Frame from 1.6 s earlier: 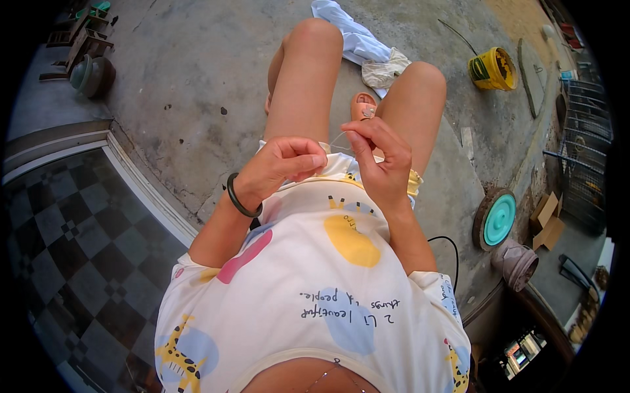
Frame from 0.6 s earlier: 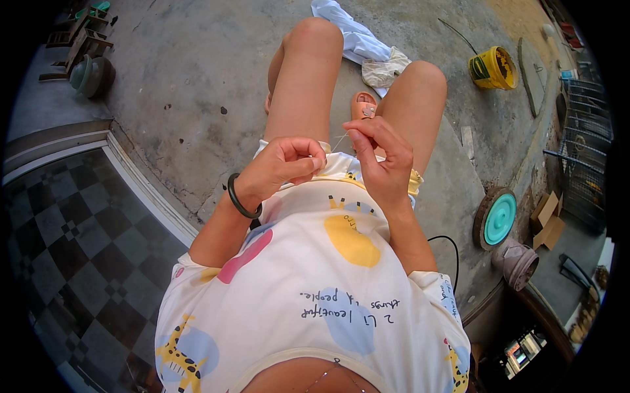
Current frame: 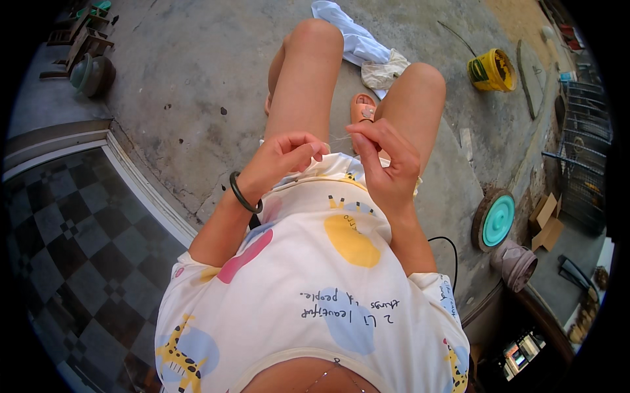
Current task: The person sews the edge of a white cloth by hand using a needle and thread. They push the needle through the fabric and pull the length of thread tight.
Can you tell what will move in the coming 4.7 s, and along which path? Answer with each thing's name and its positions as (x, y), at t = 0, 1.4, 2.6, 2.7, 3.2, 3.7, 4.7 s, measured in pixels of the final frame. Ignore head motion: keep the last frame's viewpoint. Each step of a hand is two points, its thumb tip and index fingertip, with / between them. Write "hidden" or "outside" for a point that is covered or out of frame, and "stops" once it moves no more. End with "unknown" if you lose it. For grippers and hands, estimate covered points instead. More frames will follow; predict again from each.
sewing needle with white thread: (339, 140) (344, 145) (337, 149) (337, 149) (336, 155) (342, 144) (441, 90)
left hand: (317, 147)/(324, 153) (323, 162)/(324, 166) (328, 148)/(319, 149) (329, 149)/(318, 151) (336, 158)/(323, 164) (323, 158)/(320, 148) unknown
right hand: (357, 134)/(353, 129) (365, 136)/(360, 131) (351, 151)/(349, 148) (350, 150)/(348, 147) (347, 149)/(345, 149) (374, 129)/(370, 130) (532, 192)/(525, 189)

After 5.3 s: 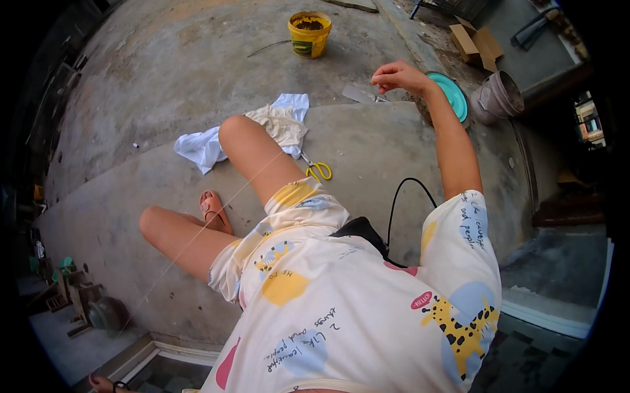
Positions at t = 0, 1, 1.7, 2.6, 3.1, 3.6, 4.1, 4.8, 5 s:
off-white cloth: (280, 127) (280, 127) (280, 127) (269, 131) (213, 86) (211, 196) (216, 199) (233, 203) (231, 198)
sewing needle with white thread: (239, 192) (228, 161) (401, 173) hidden hidden hidden hidden hidden hidden
left hand: (89, 375)/(87, 375) (76, 292)/(73, 285) (230, 119)/(226, 123) (242, 154)/(237, 152) (148, 111)/(143, 107) (147, 275)/(138, 267) (218, 259)/(204, 256) (209, 300)/(208, 303) (200, 281)/(202, 288)
right hand: (374, 78)/(372, 81) (474, 51)/(469, 49) (511, 78)/(515, 81) (305, 114)/(306, 113) (311, 33)/(310, 32) (319, 95)/(320, 93) (324, 113)/(323, 112) (307, 172)/(307, 166) (298, 168)/(299, 163)

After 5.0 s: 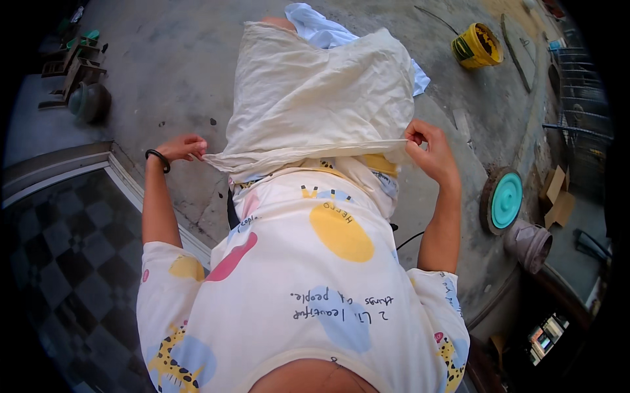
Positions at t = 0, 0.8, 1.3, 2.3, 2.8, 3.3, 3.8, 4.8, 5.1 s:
off-white cloth: (320, 98) (331, 84) (328, 84) (323, 84) (324, 86) (326, 86) (326, 85) (351, 76) (355, 76)
sewing needle with white thread: hidden hidden hidden hidden hidden hidden (387, 155) (359, 126) (358, 125)
left hand: (210, 141)/(204, 148) (347, 145)/(343, 134) (332, 149)/(331, 137) (323, 155)/(321, 148) (325, 156)/(322, 149) (359, 148)/(355, 145) (355, 139)/(352, 139) (347, 123)/(350, 120) (347, 123)/(347, 121)
right hand: (409, 144)/(413, 140) (419, 136)/(420, 133) (374, 139)/(372, 127) (374, 142)/(379, 137) (373, 147)/(382, 141) (378, 139)/(382, 131) (383, 154)/(385, 137) (368, 125)/(370, 126) (368, 126)/(368, 127)

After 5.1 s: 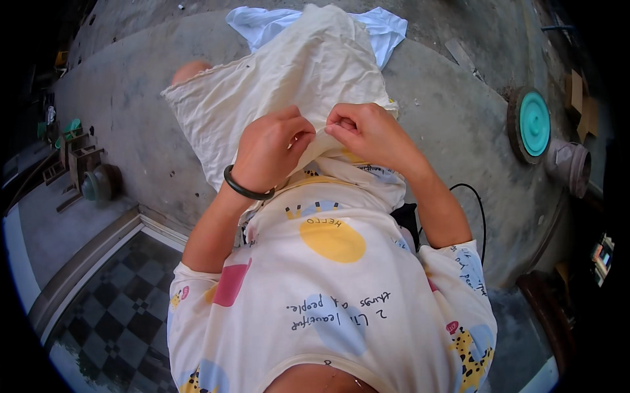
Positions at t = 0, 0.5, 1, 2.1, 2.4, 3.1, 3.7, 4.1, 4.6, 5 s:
off-white cloth: (285, 88) (286, 93) (283, 99) (282, 105) (281, 104) (284, 103) stops
sewing needle with white thread: (323, 129) (339, 147) (329, 142) (331, 149) stops
left hand: (308, 134)/(307, 132) (318, 140)/(319, 143) (320, 150)/(318, 148) (321, 149)/(328, 146) (328, 139)/(332, 143) (327, 148)/(325, 147) (326, 152)/(323, 151) stops
right hand: (332, 127)/(336, 125) (336, 147)/(333, 130) (334, 143)/(335, 138) (338, 151)/(338, 146) (337, 150)/(334, 148) (336, 147)/(337, 142) stops

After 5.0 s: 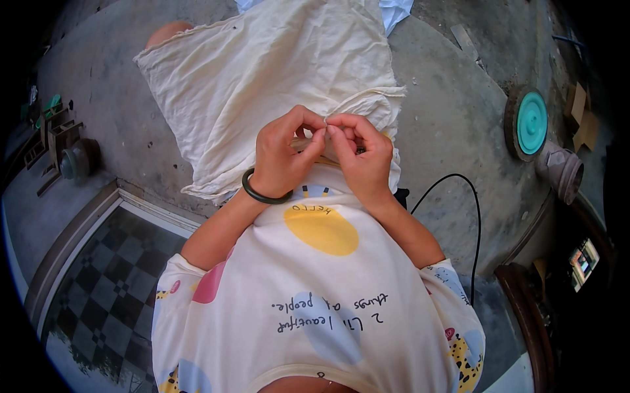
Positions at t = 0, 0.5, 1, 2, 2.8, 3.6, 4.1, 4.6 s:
left hand: (318, 130)/(318, 126) (316, 129)/(318, 125) (323, 130)/(322, 128) (325, 137)/(326, 135) (326, 131)/(326, 133) (327, 132)/(325, 131) stops

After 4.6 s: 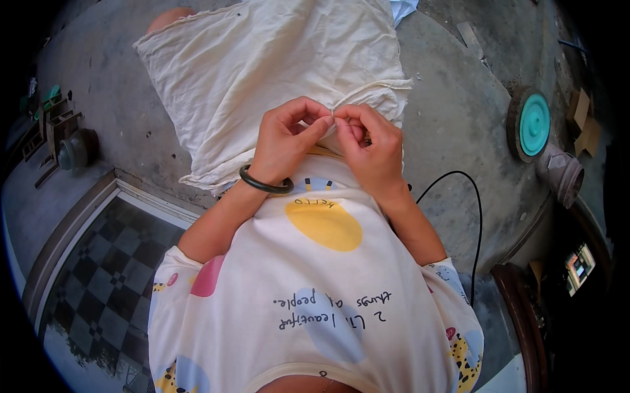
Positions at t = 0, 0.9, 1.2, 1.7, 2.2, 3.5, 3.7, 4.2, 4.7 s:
sewing needle with white thread: (334, 117) (337, 116) (335, 118) (335, 119) (336, 120) (339, 122) (339, 122) (341, 121) (352, 135)
right hand: (340, 120)/(343, 116) (340, 117)/(340, 112) (337, 117)/(335, 113) (335, 122)/(335, 117) (336, 124)/(337, 118) (341, 123)/(343, 119) (341, 122)/(343, 118) (341, 122)/(344, 118) (362, 123)/(360, 111)

